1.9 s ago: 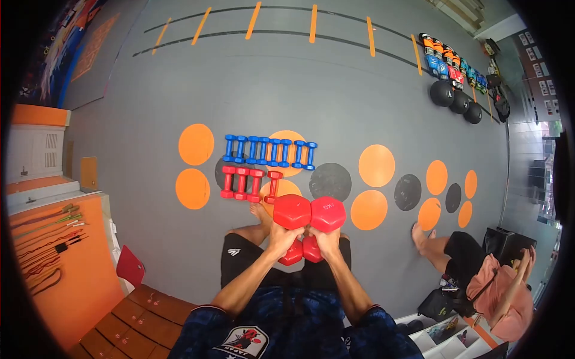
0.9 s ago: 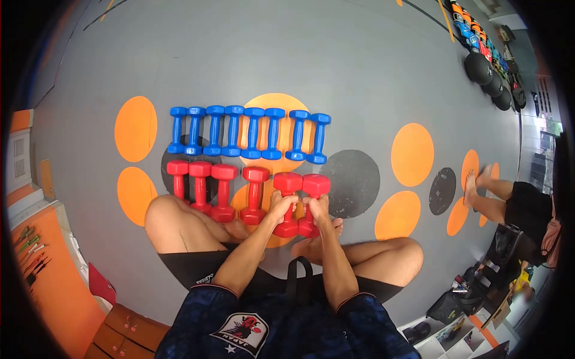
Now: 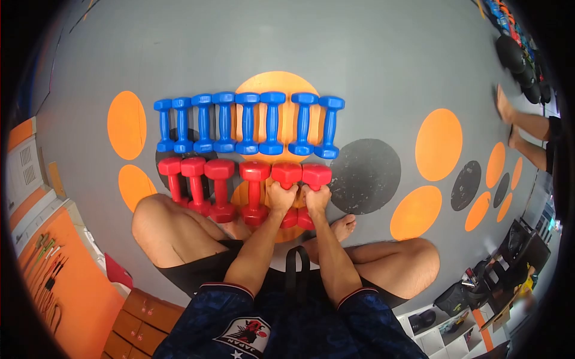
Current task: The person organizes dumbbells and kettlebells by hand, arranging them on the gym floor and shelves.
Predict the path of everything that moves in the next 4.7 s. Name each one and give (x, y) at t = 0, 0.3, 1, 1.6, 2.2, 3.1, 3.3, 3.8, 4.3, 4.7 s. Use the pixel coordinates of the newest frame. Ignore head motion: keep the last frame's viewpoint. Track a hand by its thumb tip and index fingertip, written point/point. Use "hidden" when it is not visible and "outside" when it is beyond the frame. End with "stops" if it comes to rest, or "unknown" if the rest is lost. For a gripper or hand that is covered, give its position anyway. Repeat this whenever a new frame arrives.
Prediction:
left hand: (293, 184)/(290, 181) (297, 181)/(292, 175) (308, 257)/(283, 227) outside unknown
right hand: (306, 187)/(308, 187) (310, 183)/(312, 183) (311, 272)/(327, 243) outside outside outside outside outside outside outside

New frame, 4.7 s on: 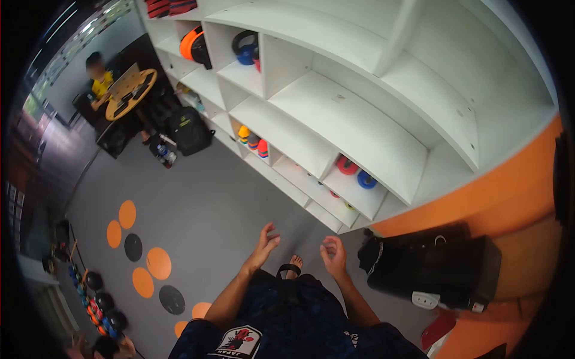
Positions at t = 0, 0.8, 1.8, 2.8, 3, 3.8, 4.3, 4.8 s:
blue kettlebell with black handle: (245, 49) (245, 49) (246, 48) (240, 58) (240, 62) (241, 61) (199, 91) (150, 178)
left hand: (277, 239)/(272, 224) (201, 143)/(205, 133) (239, 43)/(234, 33) (228, 58)/(225, 56) (225, 67)/(223, 64) (222, 63)/(222, 59) (182, 90)/(183, 86) (138, 180)/(135, 179)
right hand: (321, 249)/(327, 239) (234, 113)/(237, 104) (241, 35)/(248, 34) (235, 49)/(234, 46) (232, 56)/(231, 55) (233, 58)/(233, 54) (193, 81)/(195, 78) (141, 169)/(139, 163)

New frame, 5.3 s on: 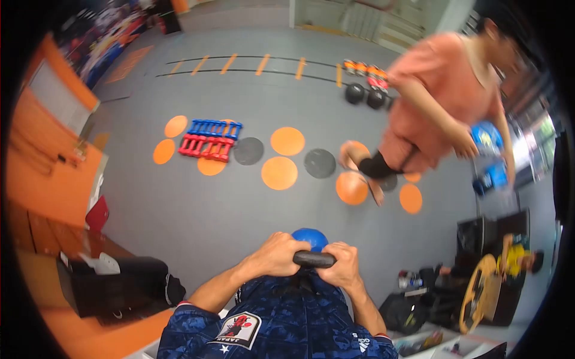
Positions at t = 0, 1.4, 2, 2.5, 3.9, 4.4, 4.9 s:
blue kettlebell with black handle: (310, 245) (136, 164) (121, 141) (132, 136) (179, 155) stops
left hand: (298, 262)/(302, 257) (128, 167)/(128, 166) (114, 143)/(115, 142) (123, 139)/(125, 137) (173, 156)/(175, 155) (164, 149)/(169, 144) (148, 132)/(152, 126)
right hand: (317, 260)/(324, 258) (137, 163)/(138, 161) (120, 142)/(121, 139) (130, 139)/(131, 137) (178, 159)/(178, 157) (172, 152)/(175, 147) (154, 138)/(160, 130)

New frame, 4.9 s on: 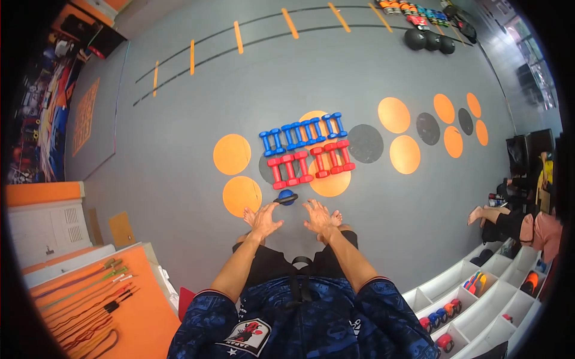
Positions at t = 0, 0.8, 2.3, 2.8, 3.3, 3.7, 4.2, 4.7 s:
left hand: (282, 222)/(277, 204) (354, 257)/(368, 239) (500, 305)/(508, 305) (504, 307)/(509, 310) (513, 313)/(517, 314) unknown
right hand: (306, 224)/(304, 205) (370, 269)/(386, 257) (496, 316)/(503, 318) (502, 317)/(506, 321) (511, 319)/(513, 324) unknown

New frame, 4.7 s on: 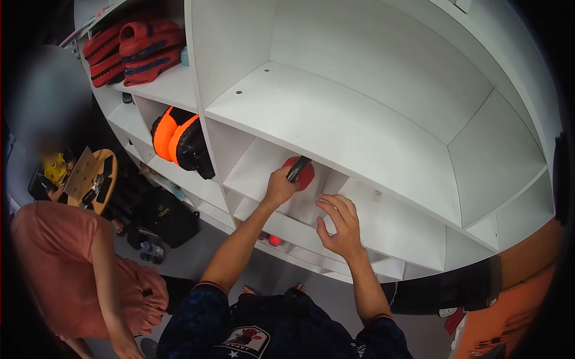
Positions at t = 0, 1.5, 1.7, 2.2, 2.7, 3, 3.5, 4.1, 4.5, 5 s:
red kettlebell with black handle: (299, 172) (297, 192) (297, 190) (288, 202) (275, 276) (277, 332) outside outside outside outside
left hand: (299, 183)/(298, 173) (285, 223)/(294, 209) (288, 219)/(295, 206) (287, 227)/(290, 220) (281, 294)/(278, 291) (297, 351)/(291, 351) outside outside outside outside
right hand: (323, 219)/(320, 203) (298, 217)/(297, 215) (301, 214)/(301, 214) (296, 218)/(297, 217) (285, 287)/(284, 282) (296, 346)/(290, 343) outside outside outside outside

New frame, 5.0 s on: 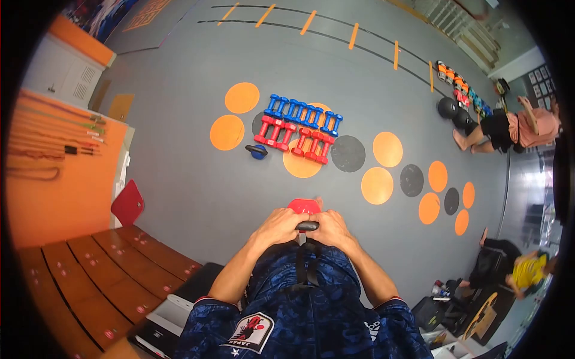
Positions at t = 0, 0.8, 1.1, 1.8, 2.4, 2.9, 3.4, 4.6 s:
red kettlebell with black handle: (305, 213) (284, 162) (281, 160) (281, 160) (280, 157) (281, 157) (281, 157) hidden
left hand: (297, 229)/(305, 222) (274, 162)/(281, 160) (272, 158)/(277, 158) (274, 157)/(277, 158) (268, 154)/(275, 148) (259, 149)/(264, 139) (283, 154)/(289, 140) (358, 300)/(375, 298)
right hand: (308, 232)/(308, 225) (284, 168)/(286, 164) (279, 164)/(281, 161) (280, 163)/(280, 160) (285, 160)/(285, 153) (298, 146)/(303, 137) (345, 174)/(354, 163) (338, 335)/(348, 341)

